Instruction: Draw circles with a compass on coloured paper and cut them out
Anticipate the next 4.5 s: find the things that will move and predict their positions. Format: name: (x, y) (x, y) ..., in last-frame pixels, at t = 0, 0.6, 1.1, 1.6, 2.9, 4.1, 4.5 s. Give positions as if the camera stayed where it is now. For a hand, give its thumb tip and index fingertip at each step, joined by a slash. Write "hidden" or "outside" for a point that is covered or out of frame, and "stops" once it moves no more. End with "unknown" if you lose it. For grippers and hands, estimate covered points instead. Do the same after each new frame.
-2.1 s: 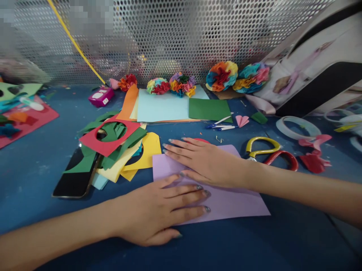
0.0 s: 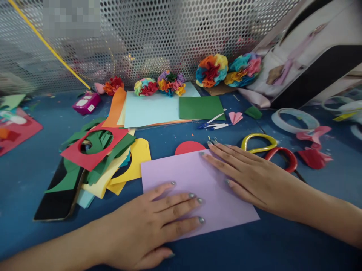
red and yellow scissors: (265, 151) (259, 162) (268, 152) (277, 154) (286, 161) stops
left hand: (173, 252)/(201, 225) (168, 245)/(202, 226) (166, 245)/(201, 227) (168, 246)/(201, 226) (169, 253)/(202, 228) stops
right hand: (227, 179)/(207, 156) (240, 154)/(243, 154) (247, 132)/(260, 141) (238, 128)/(236, 129) (213, 132)/(212, 133) (235, 139)/(233, 142) (265, 165)/(262, 166)

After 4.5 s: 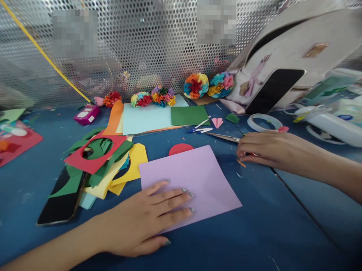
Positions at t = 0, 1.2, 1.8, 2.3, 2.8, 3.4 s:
lilac paper sheet: (190, 180) (190, 180) (190, 180) (190, 180) (190, 180) (196, 201)
blue and white drawing compass: (199, 128) (199, 128) (199, 128) (199, 128) (212, 123) (228, 115)
left hand: (167, 240)/(194, 216) (166, 241)/(193, 216) (166, 240)/(193, 217) (168, 242)/(194, 217) (165, 203)/(183, 181) (172, 179)/(180, 169)

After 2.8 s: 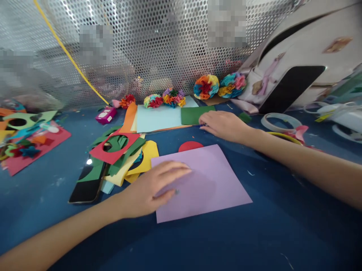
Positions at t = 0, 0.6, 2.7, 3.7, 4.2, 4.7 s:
lilac paper sheet: (198, 181) (205, 194) (216, 216) stops
blue and white drawing compass: (218, 121) (237, 111) (234, 226) (225, 229) (236, 244) (232, 245)
left hand: (175, 190)/(192, 172) (182, 170)/(189, 162) outside unknown
right hand: (200, 126)/(202, 125) (226, 99)/(217, 103) (220, 210)/(214, 207) (219, 228)/(211, 226) (224, 238)/(226, 236) (224, 242)/(226, 241)

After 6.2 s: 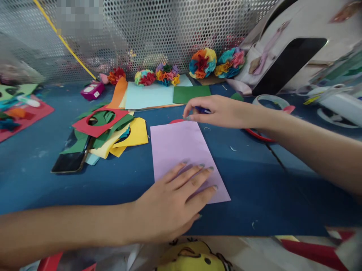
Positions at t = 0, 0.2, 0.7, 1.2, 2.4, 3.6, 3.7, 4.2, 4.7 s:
lilac paper sheet: (184, 153) (184, 154) (186, 159) (198, 131) (195, 108) (179, 95) (174, 90) (181, 87) (171, 79)
blue and white drawing compass: (201, 111) (200, 114) (201, 113) (236, 78) (244, 65) (222, 107) stops
left hand: (199, 211)/(214, 190) (193, 207)/(213, 190) (192, 207)/(215, 188) (158, 130)/(152, 89) (167, 130)/(170, 133) (158, 125)/(159, 125) (156, 124)/(157, 122) (158, 126)/(162, 125) (169, 133)/(175, 130)
right hand: (187, 119)/(186, 121) (185, 123)/(186, 122) (186, 125)/(190, 121) (209, 96)/(216, 94) (215, 86)/(217, 81) (211, 98)/(203, 93) (215, 99)/(202, 89) (182, 131)/(181, 130) (208, 110)/(209, 123)

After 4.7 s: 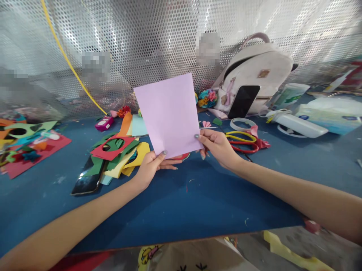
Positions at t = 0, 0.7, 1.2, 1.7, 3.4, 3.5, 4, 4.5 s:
lilac paper sheet: (169, 117) (187, 124) (183, 123) (187, 126) (211, 171) (209, 175) (200, 182) (200, 182)
blue and white drawing compass: (206, 129) (206, 129) (206, 129) (206, 129) (206, 129) (206, 129) (214, 113) (184, 153)
left hand: (171, 151)/(175, 149) (177, 156)/(181, 158) (175, 154)/(182, 158) (178, 157)/(184, 163) (181, 172)/(173, 178) (179, 166)/(172, 172) (167, 164)/(172, 151) (161, 154)/(167, 152)
right hand: (194, 135)/(198, 143) (188, 150)/(188, 142) (198, 131)/(197, 140) (199, 128)/(200, 137) unknown

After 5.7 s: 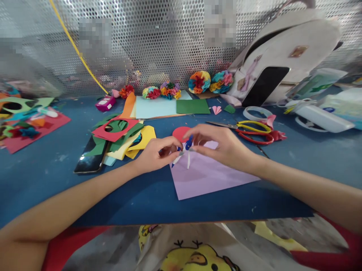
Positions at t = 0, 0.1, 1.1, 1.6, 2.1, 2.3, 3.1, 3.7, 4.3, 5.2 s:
blue and white drawing compass: (184, 151) (184, 151) (184, 152) (181, 150) (181, 151) (181, 152) (182, 153) (184, 154) (188, 150) (199, 151)
left hand: (181, 152)/(180, 152) (181, 152)/(180, 152) (183, 153)/(179, 154) (181, 150)/(175, 153) (180, 151)/(175, 154) (181, 152)/(175, 154) (184, 157)/(176, 157) (186, 161)/(176, 162) (171, 135)/(177, 150) (173, 136)/(177, 152)
right hand: (188, 149)/(187, 145) (190, 140)/(185, 137) (183, 140)/(185, 141) (181, 140)/(183, 139) (181, 142)/(184, 141) (182, 143)/(183, 142) (182, 148)/(182, 146) (182, 150)/(186, 151) (188, 143)/(197, 145) (198, 142)/(216, 144)

